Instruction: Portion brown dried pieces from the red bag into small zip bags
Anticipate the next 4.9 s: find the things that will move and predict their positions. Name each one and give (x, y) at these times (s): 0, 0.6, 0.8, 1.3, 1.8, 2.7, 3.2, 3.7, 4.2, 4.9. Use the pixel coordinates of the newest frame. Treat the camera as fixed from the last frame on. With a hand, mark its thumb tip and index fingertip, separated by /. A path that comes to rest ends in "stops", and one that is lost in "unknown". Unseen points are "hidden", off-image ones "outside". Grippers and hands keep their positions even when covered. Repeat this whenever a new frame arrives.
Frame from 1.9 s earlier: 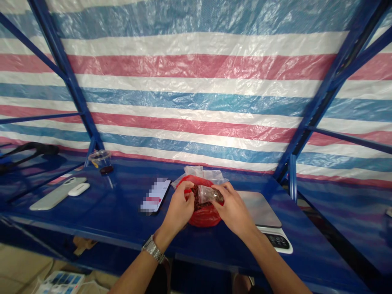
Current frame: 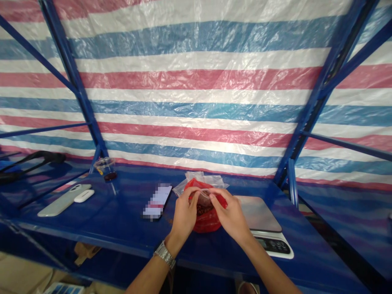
small clear zip bag: (204, 198) (221, 202) (239, 202) (253, 211) (253, 211) (250, 199) (210, 201) (206, 203) (219, 198) (262, 212)
left hand: (198, 192)/(202, 192) (214, 191)/(217, 195) (224, 195)/(222, 191) (222, 195)/(221, 188) (217, 194)/(217, 190) (229, 205)/(224, 196) (219, 199)/(220, 204) (217, 203)/(213, 204) (224, 209)/(215, 191) (242, 220)/(241, 211)
right hand: (212, 195)/(209, 191) (228, 190)/(228, 188) (246, 191)/(247, 185) (270, 193)/(266, 192) (266, 193)/(262, 192) (254, 187)/(254, 180) (210, 192)/(203, 184) (205, 194)/(201, 188) (226, 191)/(227, 184) (271, 191)/(266, 188)

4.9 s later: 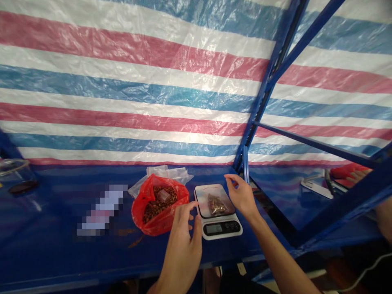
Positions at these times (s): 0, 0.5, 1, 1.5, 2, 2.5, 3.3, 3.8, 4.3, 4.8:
small clear zip bag: (215, 203) (215, 203) (216, 201) (180, 200) (116, 202) (136, 202) (136, 198) (128, 198) (146, 200) (140, 196)
small clear plastic scoop cup: (164, 196) (164, 196) (164, 196) (164, 196) (164, 196) (163, 186) (164, 191) (162, 200) (151, 190) (161, 187)
left hand: (198, 215)/(199, 205) (194, 206)/(202, 199) (178, 205)/(184, 198) (201, 220)/(187, 197) (144, 197)/(140, 191) (152, 198)/(153, 204) (150, 194)/(150, 194) (145, 191)/(145, 190) (155, 197)/(157, 195) (152, 193)/(148, 189)
right hand: (227, 179)/(224, 177) (222, 182)/(217, 183) (219, 183)/(215, 184) (198, 185)/(200, 194) (161, 197)/(161, 193) (169, 188)/(163, 181) (171, 194)/(155, 192) (167, 204)/(151, 201) (163, 189)/(148, 186) (164, 189)/(155, 181)

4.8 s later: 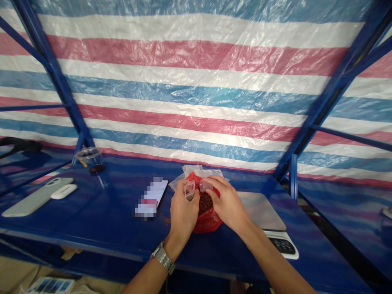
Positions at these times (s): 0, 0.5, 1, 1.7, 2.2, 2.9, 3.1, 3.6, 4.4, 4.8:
small clear zip bag: (189, 190) (229, 197) (263, 212) (263, 212) (261, 212) (226, 189) (208, 195) (208, 199) (216, 198) (255, 208)
small clear plastic scoop cup: (205, 185) hidden hidden hidden hidden (205, 196) stops
left hand: (197, 190)/(193, 185) (232, 206)/(223, 197) (229, 202)/(226, 196) (224, 198)/(222, 195) (223, 198)/(221, 195) (234, 218)/(217, 201) (224, 214)/(223, 202) (217, 217)/(219, 204) (223, 220)/(210, 195) (232, 226)/(222, 194)
right hand: (209, 187)/(200, 178) (233, 183)/(229, 187) (267, 181)/(257, 179) (261, 186)/(258, 188) (253, 193)/(256, 188) (228, 188)/(227, 176) (212, 197)/(203, 189) (214, 198)/(203, 192) (220, 194)/(217, 185) (255, 196)/(248, 188)

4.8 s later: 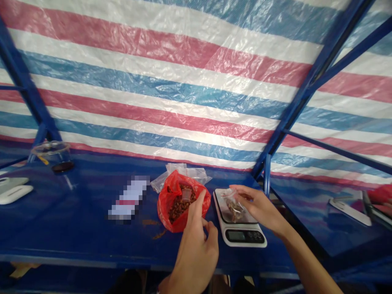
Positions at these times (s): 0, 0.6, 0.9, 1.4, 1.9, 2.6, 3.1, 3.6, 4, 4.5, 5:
small clear zip bag: (233, 204) (237, 204) (237, 204) (235, 199) (224, 192) (196, 204) (200, 204) (205, 205) (209, 207) hidden hidden
left hand: (210, 222)/(203, 192) (210, 222)/(207, 199) (210, 222)/(206, 200) (210, 220)/(206, 199) (215, 208)/(210, 195) unknown
right hand: (233, 193)/(228, 186) (249, 184)/(243, 181) (241, 189)/(239, 182) (230, 196)/(235, 182) (222, 196)/(224, 177) (202, 194)/(199, 194) (205, 192)/(203, 194) (206, 194)/(203, 193) (207, 198)/(202, 197) (233, 165)/(231, 163) (197, 170)/(195, 169)

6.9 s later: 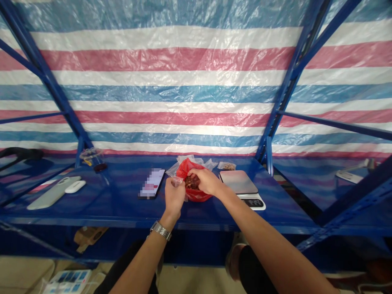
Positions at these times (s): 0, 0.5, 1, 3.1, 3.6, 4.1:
small clear plastic scoop cup: (193, 179) (193, 177) (197, 171) (201, 179) (197, 179) (195, 176)
right hand: (200, 184)/(186, 178) (195, 184)/(188, 173) (201, 176)/(196, 163) (209, 184)/(198, 181) (201, 186)/(190, 181) (199, 181)/(194, 175)

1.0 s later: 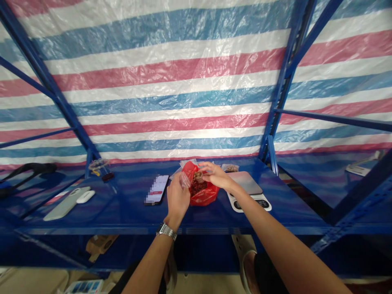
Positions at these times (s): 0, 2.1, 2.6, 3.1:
small clear plastic scoop cup: (199, 175) (204, 183) (200, 182) (198, 180)
right hand: (203, 179)/(198, 166) (212, 187)/(201, 185) (204, 189)/(193, 185) (202, 185)/(197, 179)

